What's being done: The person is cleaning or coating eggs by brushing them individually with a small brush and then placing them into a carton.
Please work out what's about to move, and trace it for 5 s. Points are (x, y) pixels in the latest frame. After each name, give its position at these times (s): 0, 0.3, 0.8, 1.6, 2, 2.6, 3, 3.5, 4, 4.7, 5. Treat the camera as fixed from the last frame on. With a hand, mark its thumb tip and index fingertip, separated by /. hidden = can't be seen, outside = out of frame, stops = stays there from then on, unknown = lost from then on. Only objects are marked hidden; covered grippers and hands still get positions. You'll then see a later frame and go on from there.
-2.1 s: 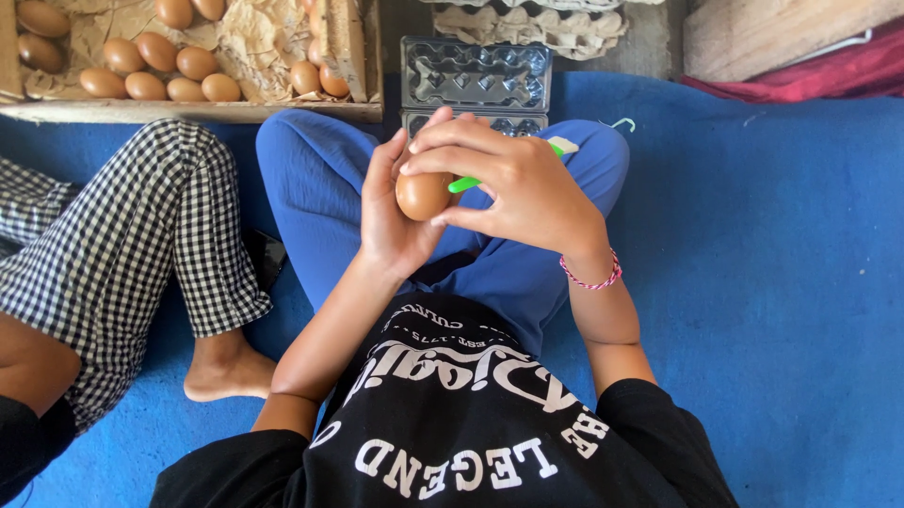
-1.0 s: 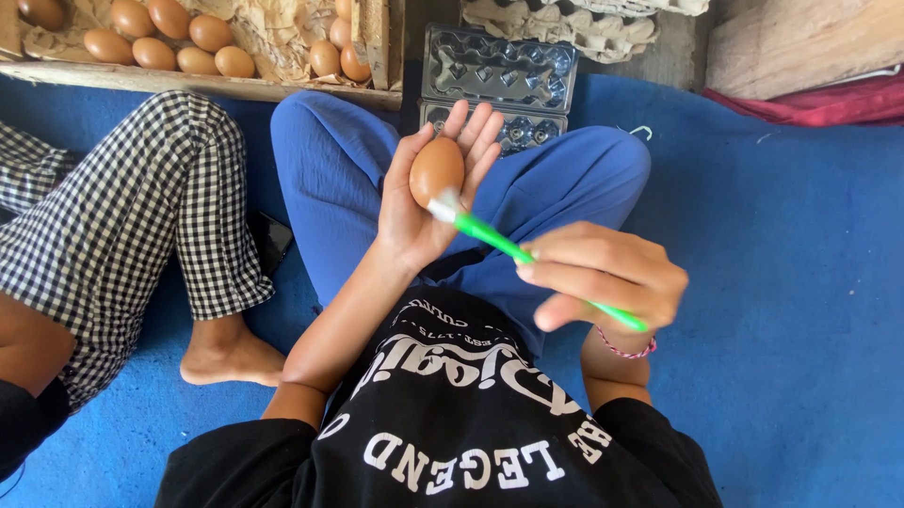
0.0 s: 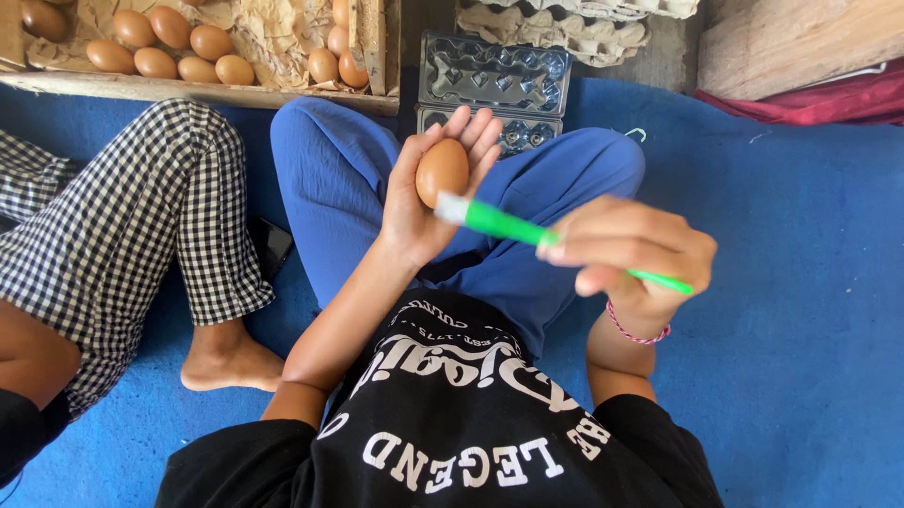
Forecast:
brown egg: (442, 172) (446, 175) (470, 164) (469, 167) (471, 166) (479, 176) (473, 175) (469, 178) (464, 161) (494, 148) (482, 164)
green brush with white bristles: (548, 240) (557, 241) (636, 189) (547, 208) (522, 254) (479, 85) (504, 56) (609, 145) (595, 189) (558, 245) (602, 235)
left hand: (435, 124)/(466, 104) (441, 132)/(467, 107) (455, 148)/(482, 119) (454, 128)/(480, 112) (456, 133)/(474, 120) (443, 134)/(502, 114) (440, 130)/(501, 110) (447, 132)/(499, 103) (440, 121)/(483, 86) (462, 123)/(480, 118) (459, 134)/(497, 135)
right hand: (570, 280)/(551, 252) (577, 276)/(553, 251) (702, 205)/(668, 194) (529, 236)/(539, 226) (497, 287)/(510, 274) (442, 48)/(466, 91) (523, 32)/(505, 34) (649, 142)/(620, 146) (672, 200)/(618, 205) (606, 307)/(560, 278) (685, 306)/(628, 280)

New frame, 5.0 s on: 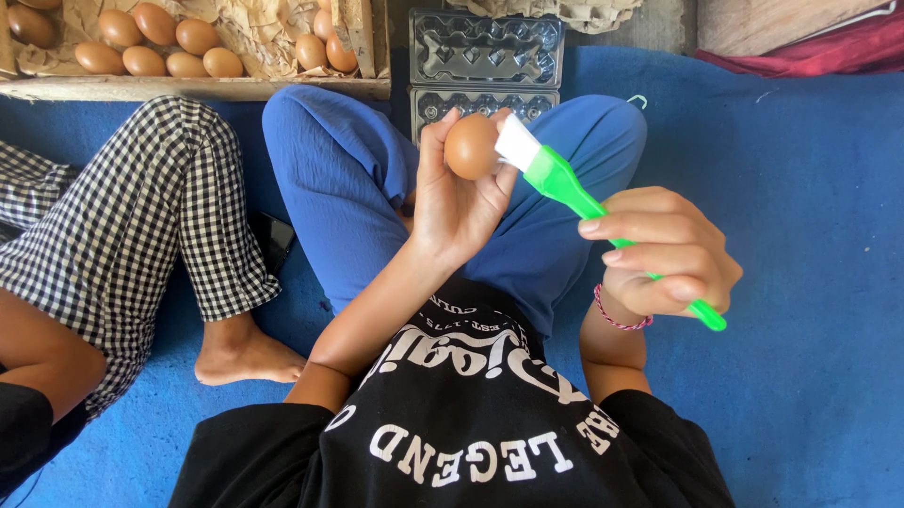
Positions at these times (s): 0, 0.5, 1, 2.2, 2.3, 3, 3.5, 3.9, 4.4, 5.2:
brown egg: (473, 147) (478, 166) (478, 172) (480, 166) (470, 163) (460, 163) (446, 167) (471, 181) stops
green brush with white bristles: (599, 216) (613, 217) (600, 203) (635, 204) (629, 203) (623, 193) (609, 187) (581, 198) (658, 178) (627, 98)
left hand: (447, 116)/(486, 115) (454, 117)/(462, 138) (463, 119)/(466, 145) (451, 114)/(472, 138) (440, 120)/(462, 130) (444, 117)/(460, 137) (413, 114)/(436, 140) (468, 105)/(505, 110) (462, 115)/(525, 109) (455, 120)/(519, 103)
right hand: (688, 288)/(628, 262) (712, 270)/(683, 254) (700, 191)/(638, 212) (723, 187)/(654, 212) (712, 184)/(645, 212) (698, 166)/(632, 209) (684, 159)/(621, 203) (680, 182)/(598, 210) (772, 134)/(709, 156) (729, 15)/(652, 80)

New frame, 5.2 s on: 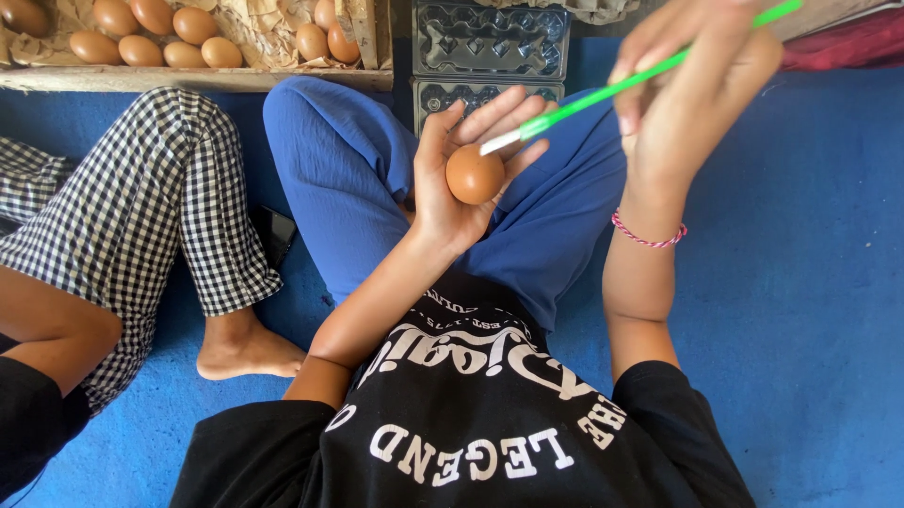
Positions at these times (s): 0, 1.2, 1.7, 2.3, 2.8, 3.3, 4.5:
brown egg: (475, 174) (477, 139) (475, 152) (483, 167) (477, 162) (491, 123) (484, 144)
green brush with white bristles: (629, 83) (652, 173) (582, 217) (635, 131) (657, 84) (544, 182) (657, 200)
left hand: (453, 108)/(519, 91) (447, 100)/(492, 104) (453, 112)/(494, 120) (464, 121)/(516, 121) (453, 118)/(511, 107) (441, 96)/(505, 91) (455, 120)/(500, 99)
right hand: outside/(654, 65) (802, 233)/(700, 191) (682, 228)/(608, 227) (745, 110)/(646, 118) (754, 12)/(684, 68) (610, 225)/(567, 208) (815, 236)/(706, 201)

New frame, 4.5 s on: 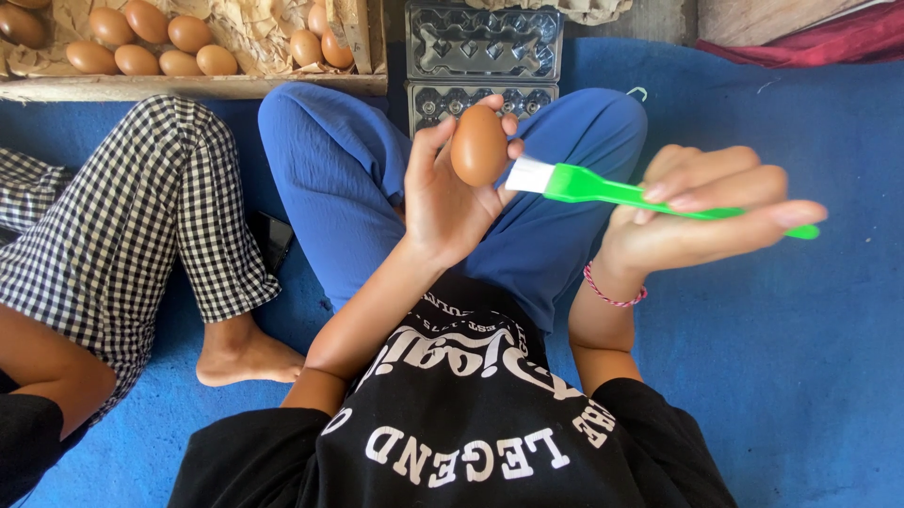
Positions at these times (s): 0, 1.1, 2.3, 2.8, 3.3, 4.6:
brown egg: (479, 145) (481, 170) (472, 125) (497, 88) (495, 108) (489, 103)
green brush with white bristles: (650, 199) (508, 39) (669, 206) (557, 189) stops
left hand: (449, 122)/(494, 100) (419, 177)/(509, 142) (490, 179)/(462, 69) (497, 130)/(511, 33) (511, 164)/(493, 53) (470, 156)/(517, 49)
right hand: (808, 234)/(700, 200) outside/(622, 38) (804, 237)/(723, 241) (608, 179)/(584, 196) stops

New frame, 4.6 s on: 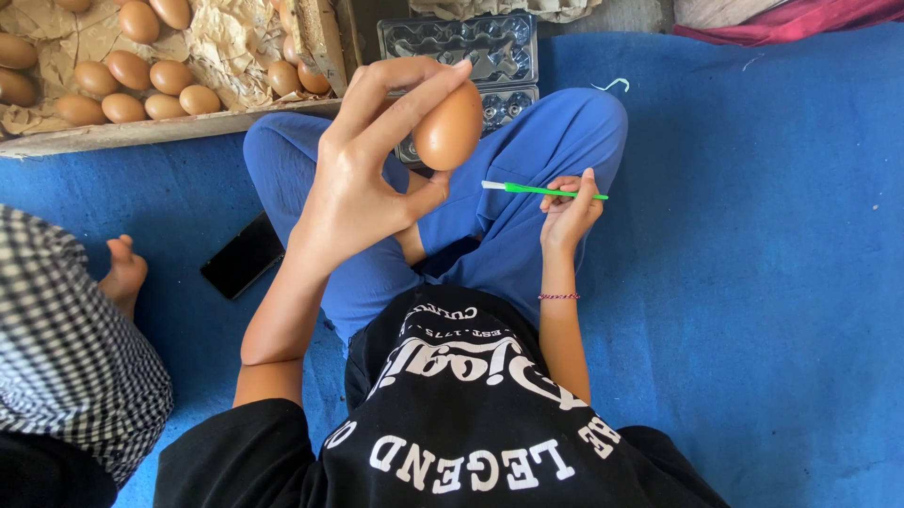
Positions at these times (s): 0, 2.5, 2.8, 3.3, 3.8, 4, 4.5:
brown egg: (448, 124) hidden outside outside outside outside outside
green brush with white bristles: (544, 190) (522, 196) stops
right hand: (592, 173)/(570, 193) (565, 186)/(539, 199) (564, 179)/(536, 193) stops

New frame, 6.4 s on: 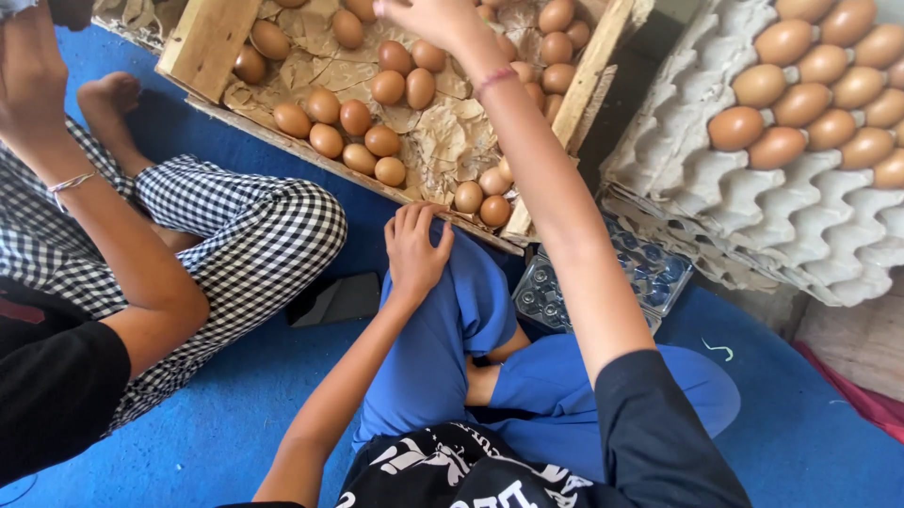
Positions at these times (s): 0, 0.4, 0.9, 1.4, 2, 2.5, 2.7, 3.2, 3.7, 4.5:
green brush with white bristles: hidden (456, 20) (451, 17) (552, 71) (713, 479) outside (604, 498) outside outside outside
brown egg: (395, 58) (390, 48) (382, 40) (474, 69) (782, 478) outside (709, 486) (701, 453) (682, 437) (668, 460)
left hand: (447, 224)/(441, 209) (443, 213)/(439, 198) (441, 212)/(440, 197) (429, 244)/(425, 230) (474, 323)/(486, 319) outside outside (701, 429)/(738, 421) (694, 401)/(733, 402) (701, 421)/(745, 428)
right hand: (382, 1)/(397, 12) (391, 58)/(416, 34) (384, 47)/(405, 34) (450, 88)/(500, 59) outside/(817, 447) outside/(705, 473) outside/(674, 438) outside outside outside

